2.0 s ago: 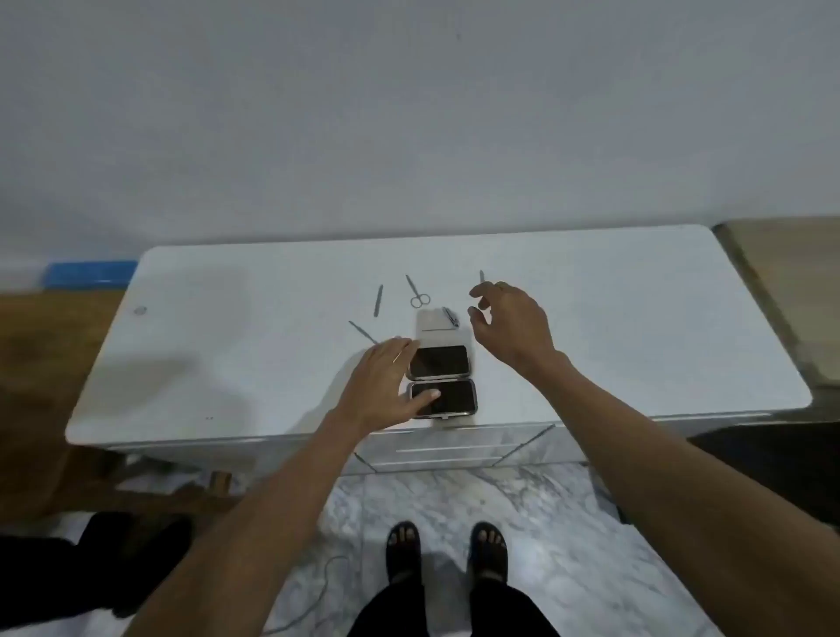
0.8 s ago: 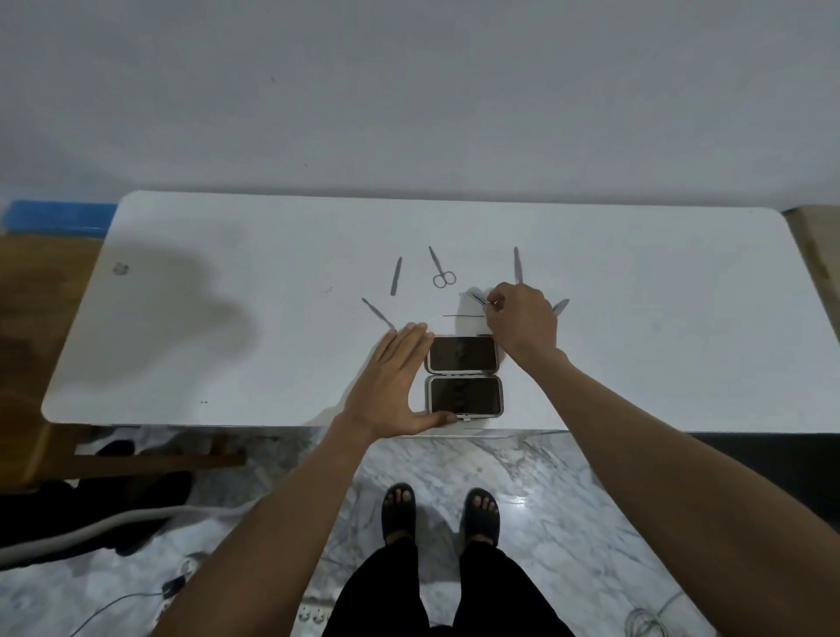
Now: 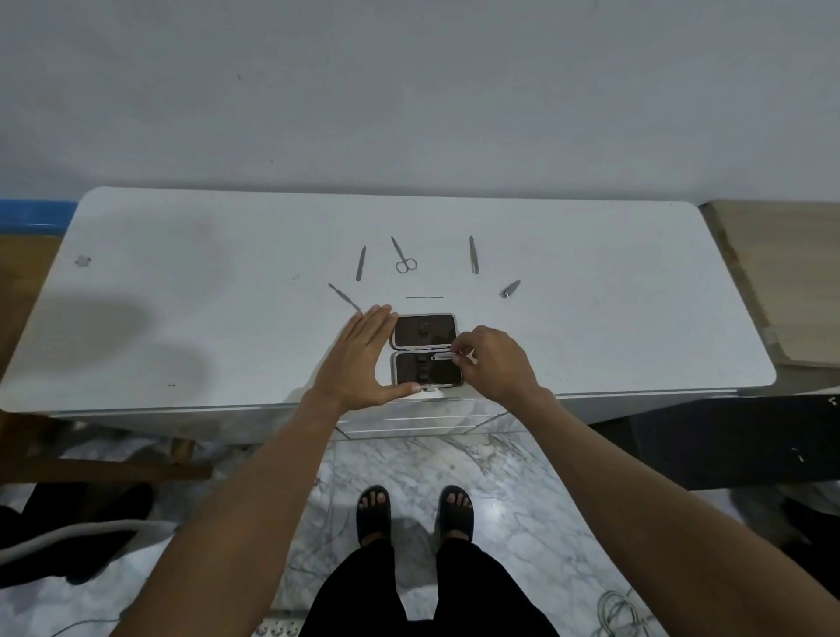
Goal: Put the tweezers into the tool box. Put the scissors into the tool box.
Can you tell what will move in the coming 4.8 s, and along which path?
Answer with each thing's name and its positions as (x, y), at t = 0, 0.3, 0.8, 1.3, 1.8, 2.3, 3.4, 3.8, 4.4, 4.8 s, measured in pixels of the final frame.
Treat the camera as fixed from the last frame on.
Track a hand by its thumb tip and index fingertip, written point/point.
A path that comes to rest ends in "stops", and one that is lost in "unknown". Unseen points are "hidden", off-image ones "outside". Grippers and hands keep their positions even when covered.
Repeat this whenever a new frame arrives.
silver nail clipper: (448, 356) (447, 372) (431, 377) (424, 378) stops
small metal scissors: (403, 257) (403, 257) (403, 257) (403, 257) (403, 257) (403, 257) (427, 285) (444, 343) (455, 371) (454, 366)
right hand: (457, 355)/(453, 351) (458, 370)/(452, 367) (453, 379)/(440, 372) (439, 370)/(435, 363) (469, 306)/(470, 302) (421, 266)/(421, 271) (443, 285)/(447, 289) (461, 344)/(464, 346) (472, 364)/(479, 369) (478, 358)/(484, 363)

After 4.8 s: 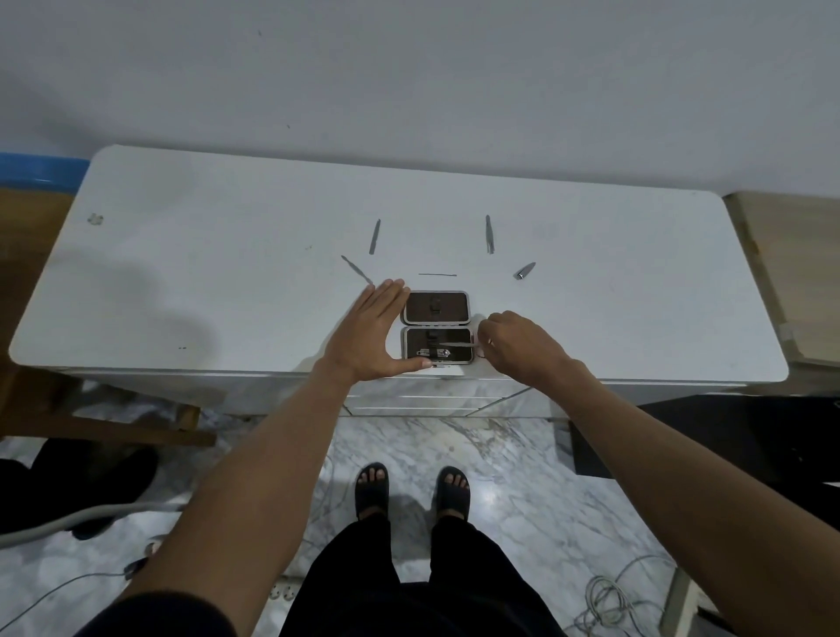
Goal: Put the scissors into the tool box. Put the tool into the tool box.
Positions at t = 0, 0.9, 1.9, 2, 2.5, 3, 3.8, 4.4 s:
small metal scissors: (465, 344) (446, 343) stops
slanted silver nail clipper: (524, 271) (524, 271) (524, 271) (526, 269) (527, 268) (484, 270) (456, 332) (436, 335)
right hand: (490, 337)/(495, 343) (464, 338)/(469, 336) (503, 284)/(502, 289) (515, 277)/(512, 283) (519, 270)/(532, 278) (493, 272)/(492, 273) (470, 327)/(469, 327) (454, 335)/(452, 328)

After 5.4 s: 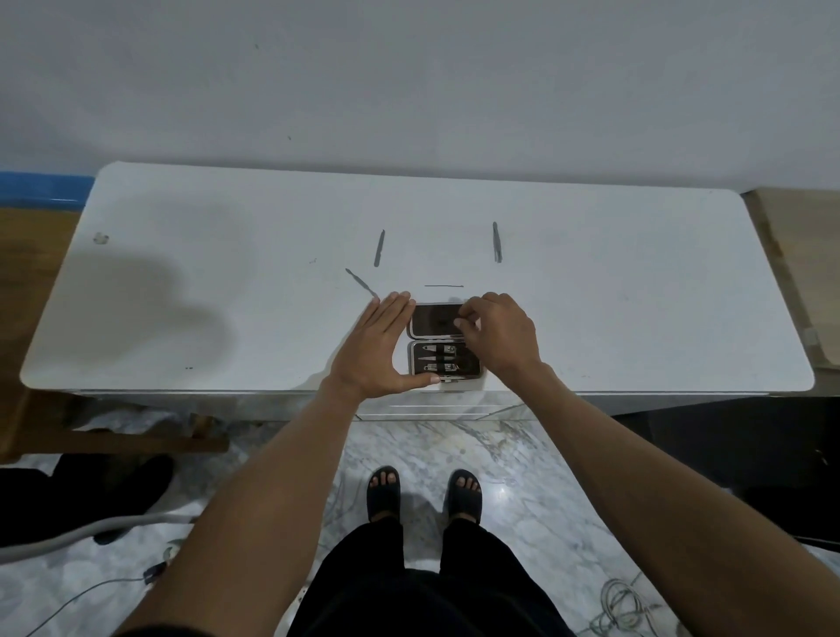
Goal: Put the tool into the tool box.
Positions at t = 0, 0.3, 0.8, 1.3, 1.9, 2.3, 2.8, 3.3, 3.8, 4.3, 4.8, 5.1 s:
flat metal nail file: (379, 248) (379, 248) (379, 248) (379, 248) (392, 248) (413, 268) (421, 274) (426, 270) (458, 320) (462, 329) stops
right hand: (461, 318)/(464, 316) (480, 279)/(483, 279) (420, 267)/(423, 263) (377, 250)/(386, 231) (387, 253)/(392, 240) (427, 266)/(414, 263) (428, 270)/(422, 270) (430, 271)/(427, 271) (466, 319)/(466, 320) (467, 332)/(466, 332) stops

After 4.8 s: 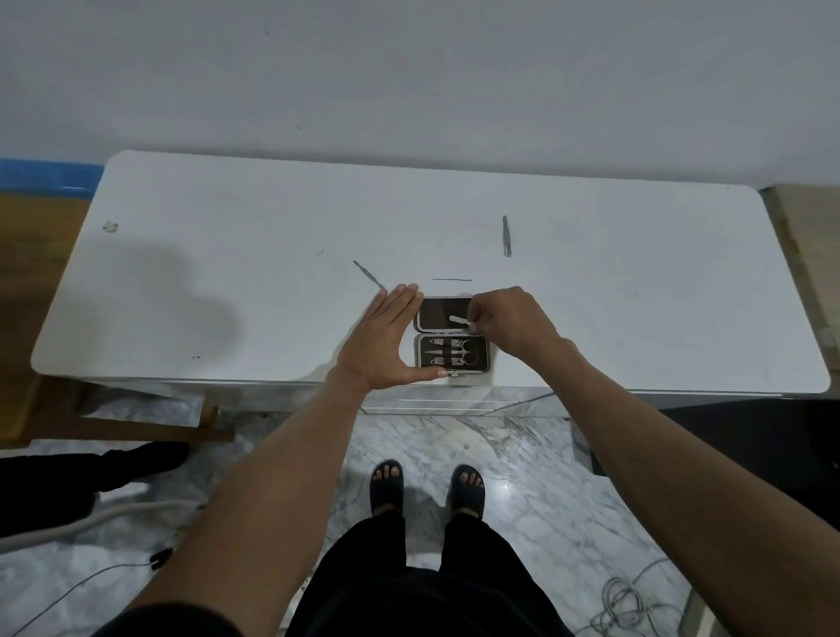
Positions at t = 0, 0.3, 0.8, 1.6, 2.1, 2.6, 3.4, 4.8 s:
flat metal nail file: (465, 322) (464, 323) (465, 327) (471, 323) (471, 320) (470, 321) (446, 321) (453, 322)
right hand: (477, 327)/(472, 323) (476, 330)/(469, 323) (487, 328)/(480, 328) (492, 319)/(482, 321) (489, 316)/(473, 320) (484, 323)/(478, 319) (463, 318)/(455, 321) (509, 242)/(512, 243)

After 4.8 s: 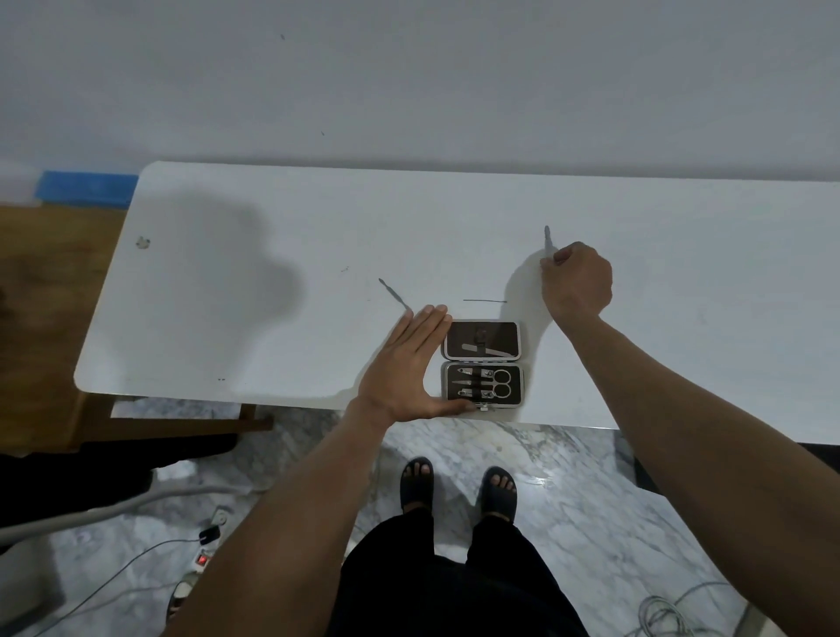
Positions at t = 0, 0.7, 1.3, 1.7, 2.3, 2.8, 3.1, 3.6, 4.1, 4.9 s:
metal tweezers: (549, 246) (513, 304) (512, 341) (507, 341) (476, 341) stops
thin metal ear pick: (486, 301) (486, 301) (486, 301) (486, 301) (486, 301) (486, 301) (487, 300) (486, 299) (498, 313) (507, 337)
right hand: (551, 259)/(555, 259) (538, 308)/(535, 307) (538, 336)/(537, 337) (524, 337)/(524, 338) (500, 336)/(498, 336) (509, 311)/(512, 308) (513, 298)/(513, 292) (520, 298)/(512, 301) (528, 314)/(521, 321) (539, 336)/(545, 346)

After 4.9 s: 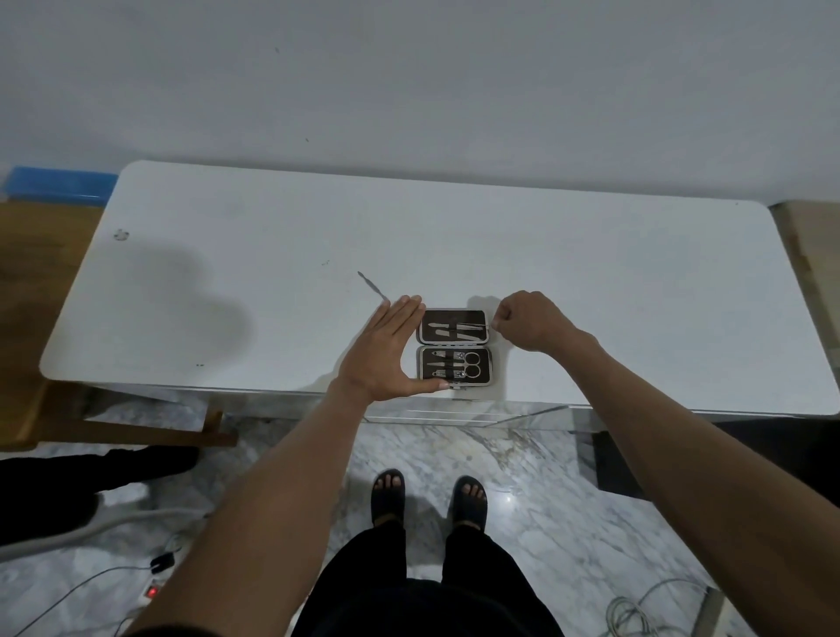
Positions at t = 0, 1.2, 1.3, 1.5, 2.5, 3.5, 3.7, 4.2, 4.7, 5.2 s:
thin metal ear pick: (476, 324) (463, 321) (463, 321) (459, 321) hidden (458, 321) stops
slim metal cuticle pusher: (373, 286) (373, 286) (373, 286) (373, 286) (373, 286) (399, 265) (428, 274) (474, 315) stops
right hand: (505, 322)/(509, 332) (481, 314)/(476, 316) (479, 314)/(475, 316) (478, 315)/(474, 314) (391, 277)/(393, 276) (413, 266)/(413, 267) (438, 278)/(438, 277) (481, 316)/(481, 318) stops

